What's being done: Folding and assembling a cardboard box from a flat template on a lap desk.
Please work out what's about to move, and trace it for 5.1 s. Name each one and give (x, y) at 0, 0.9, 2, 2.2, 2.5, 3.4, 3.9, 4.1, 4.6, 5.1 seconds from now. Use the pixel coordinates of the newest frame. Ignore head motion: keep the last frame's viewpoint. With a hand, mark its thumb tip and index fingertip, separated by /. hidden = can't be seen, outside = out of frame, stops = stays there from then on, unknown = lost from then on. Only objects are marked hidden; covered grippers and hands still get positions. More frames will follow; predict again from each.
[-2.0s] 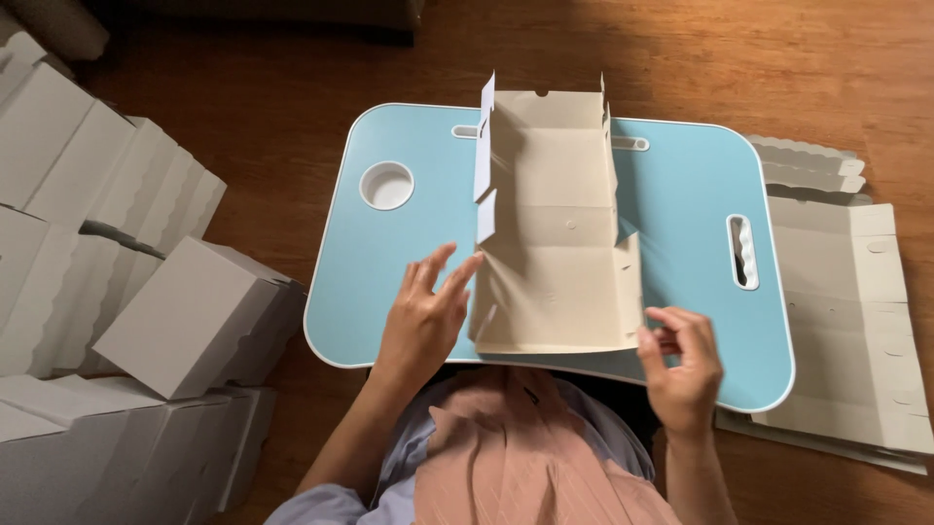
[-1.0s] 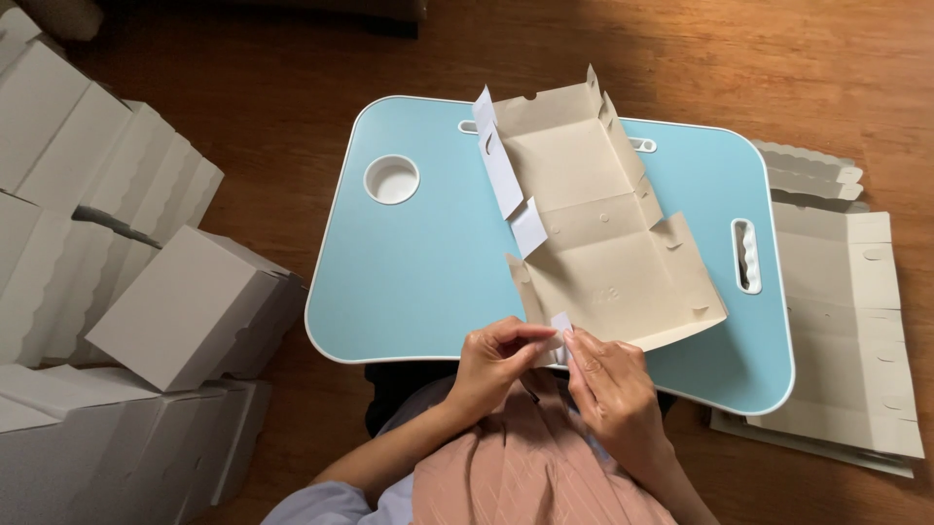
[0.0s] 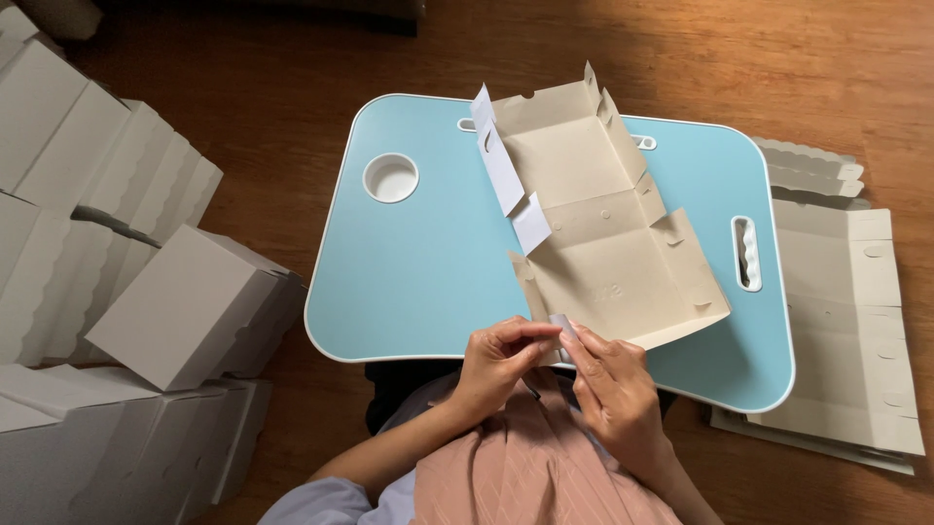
white cardboard box template: (594, 222) (601, 208) (581, 217) (577, 215) (576, 224) (573, 219) (574, 216) (577, 213) (566, 194) (564, 173)
left hand: (543, 350)/(558, 333) (566, 330)/(568, 291) (548, 331)/(538, 278) (537, 315)/(528, 271) (484, 262)/(485, 242) (518, 286)/(528, 259) (630, 180)/(631, 150) (649, 178)/(632, 162) (616, 152)/(643, 138) (615, 175)/(639, 150)
right hand: (577, 375)/(568, 337) (581, 349)/(575, 315) (547, 370)/(527, 324) (537, 374)/(517, 328) (668, 286)/(668, 261) (623, 209)/(632, 175) (646, 218)/(663, 237) (645, 216)/(669, 250) (645, 188)/(648, 218) (649, 187)/(654, 201)

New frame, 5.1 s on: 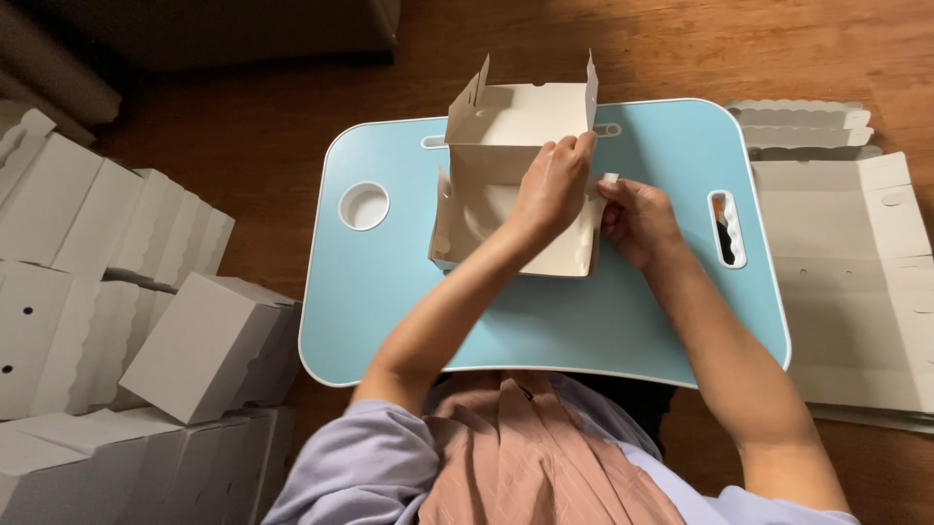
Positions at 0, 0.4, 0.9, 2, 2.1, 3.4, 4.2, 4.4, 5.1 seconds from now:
left hand: (567, 175)/(586, 148) (572, 187)/(583, 168) (575, 188)/(585, 166) (582, 191)/(588, 168) (582, 193)/(590, 172) (596, 191)/(586, 188) (530, 173)/(546, 149) (440, 155)/(437, 120) (465, 182)/(431, 149)
right hand: (604, 182)/(611, 195) (602, 179)/(604, 189) (603, 177)/(612, 187) (591, 182)/(599, 190) (593, 183)/(599, 190) (604, 172)/(611, 178) (586, 188)/(591, 178) (589, 190)/(588, 178) (513, 156)/(512, 145)

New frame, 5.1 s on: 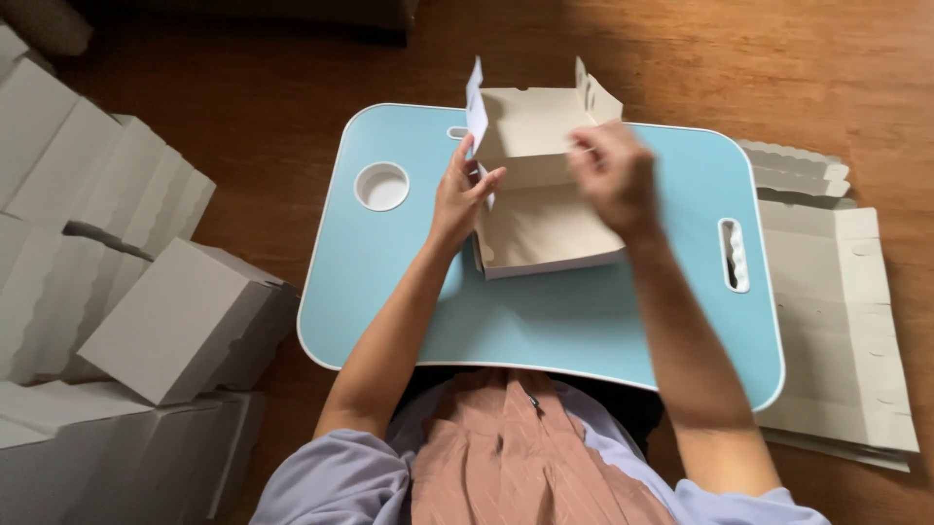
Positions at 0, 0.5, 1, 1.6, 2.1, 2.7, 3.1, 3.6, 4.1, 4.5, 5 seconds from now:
white cardboard box template: (546, 181) (558, 180) (558, 174) (578, 174) (574, 173) stops
left hand: (504, 172)/(469, 133) (495, 171)/(475, 136) (496, 186)/(474, 159) (499, 186)/(499, 172) (504, 185)/(500, 169) (505, 185)/(500, 169) (508, 189)/(502, 170) (502, 192)/(505, 175) (502, 192)/(503, 177) (505, 192)/(504, 177) (500, 180)/(491, 163)
right hand: (570, 153)/(570, 142) (490, 186)/(482, 166) (506, 200)/(489, 182) (531, 186)/(521, 164) (535, 191)/(527, 174) (530, 199)/(520, 180) (524, 199)/(513, 181) (525, 195)/(516, 176) (522, 195)/(516, 184) (520, 194)/(526, 189) (512, 196)/(510, 184)

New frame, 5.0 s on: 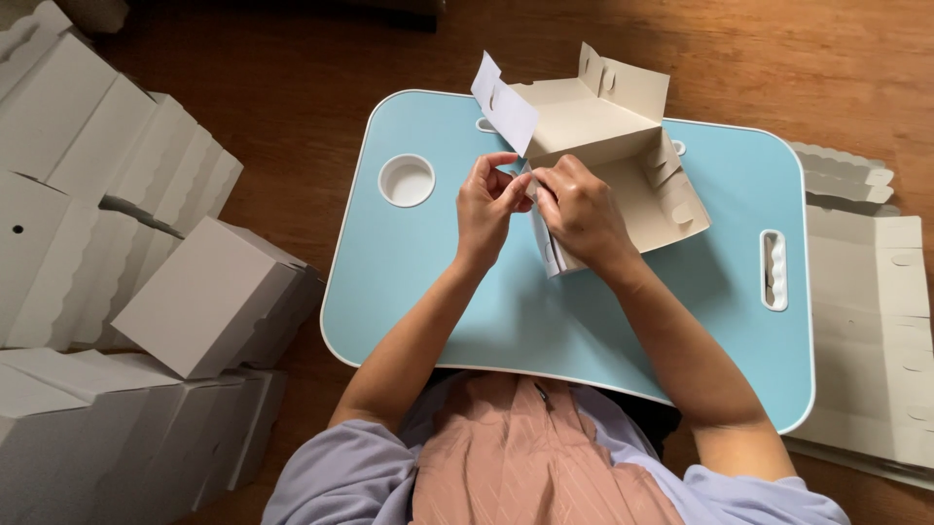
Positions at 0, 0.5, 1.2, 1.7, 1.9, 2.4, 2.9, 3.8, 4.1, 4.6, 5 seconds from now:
left hand: (525, 175)/(516, 157) (516, 173)/(496, 155) (542, 177)/(525, 137) (548, 178)/(521, 129) (541, 174)/(514, 118) (533, 175)/(514, 115) (529, 178)/(521, 143) (535, 181)/(527, 141) (507, 157)/(512, 126) (495, 144)/(488, 108) (621, 184)/(600, 124)
right hand: (537, 192)/(535, 179) (530, 210)/(517, 198) (709, 143)/(701, 135) (657, 152)/(664, 142) (659, 149)/(662, 144) (654, 155)/(658, 148) (657, 172)/(662, 161) (675, 174)/(691, 124) (669, 173)/(687, 124) (670, 172)/(686, 125) (650, 179)/(702, 117)

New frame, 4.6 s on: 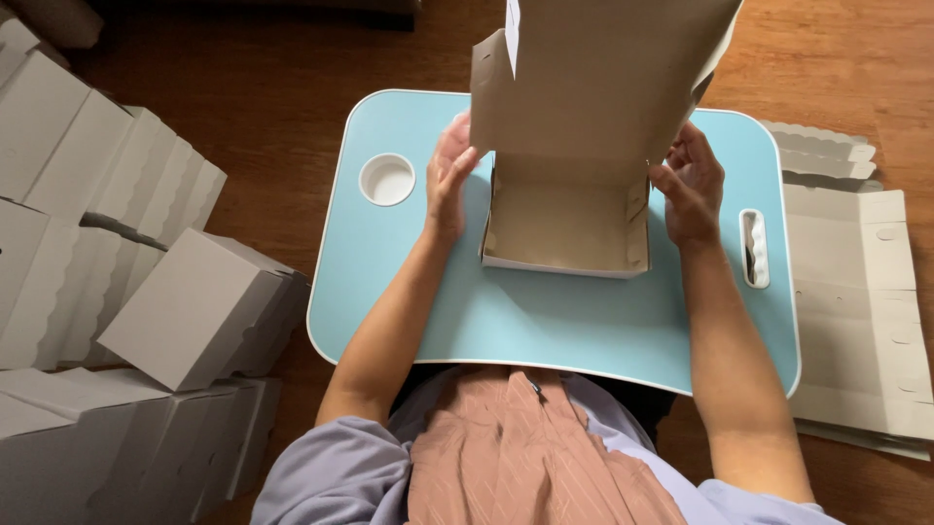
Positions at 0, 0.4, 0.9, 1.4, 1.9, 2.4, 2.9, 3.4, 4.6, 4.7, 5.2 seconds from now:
white cardboard box template: (574, 153) (584, 159) (536, 165) (537, 172) (540, 170) (541, 171) (537, 166) (536, 164) (542, 155) (544, 154) (554, 146)
left hand: (475, 147)/(468, 111) (598, 181)/(571, 123) (657, 110)/(658, 96) (635, 139)/(644, 145) (630, 166)/(646, 161) (616, 177)/(637, 172) (615, 176)/(627, 176) (609, 176)/(618, 184) (621, 181)/(618, 194) (622, 181)/(618, 194) (613, 179)/(618, 185)
right hand: (651, 165)/(664, 118) (631, 174)/(680, 110) (583, 198)/(629, 134) (629, 176)/(637, 139) (637, 166)/(639, 177) (630, 177)/(626, 174) (619, 182)/(619, 179) (618, 180)/(619, 178) (618, 173)/(626, 190) stops

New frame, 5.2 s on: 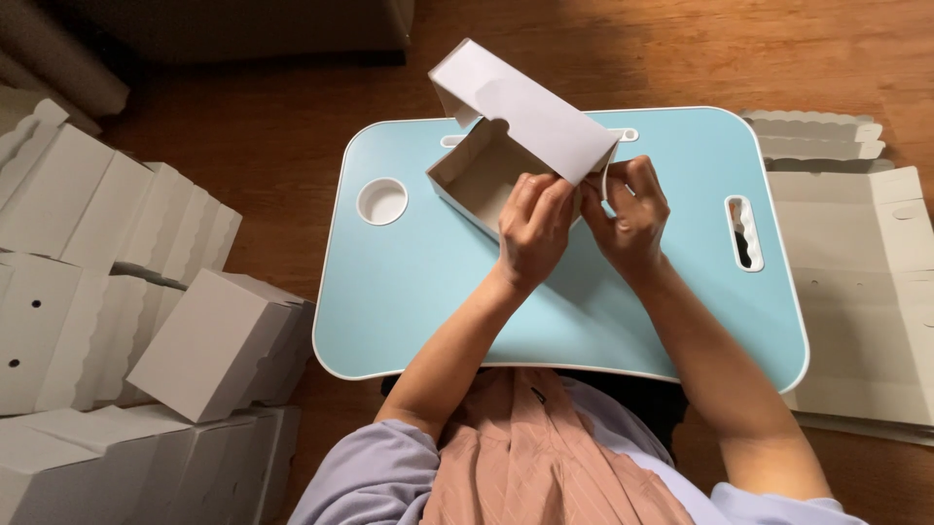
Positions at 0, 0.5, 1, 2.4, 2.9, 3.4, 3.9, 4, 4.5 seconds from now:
white cardboard box template: (515, 157) (506, 161) (499, 168) (513, 182) (530, 190) (580, 186) (594, 181) (594, 186) (606, 192)
left hand: (569, 182)/(574, 187) (569, 177)/(569, 180) (571, 187)/(576, 179) (586, 227)/(601, 168) (595, 233)/(604, 233) (539, 189)/(488, 135) (538, 200)/(513, 143) (543, 197)/(507, 142) (573, 217)/(533, 151)
right hand: (584, 177)/(591, 193) (580, 181)/(595, 184) (576, 179)/(573, 176) (607, 165)/(604, 178) (633, 156)/(624, 169) (674, 134)/(666, 138) (594, 179)/(597, 178) (575, 209)/(582, 188) (553, 231)/(553, 220)

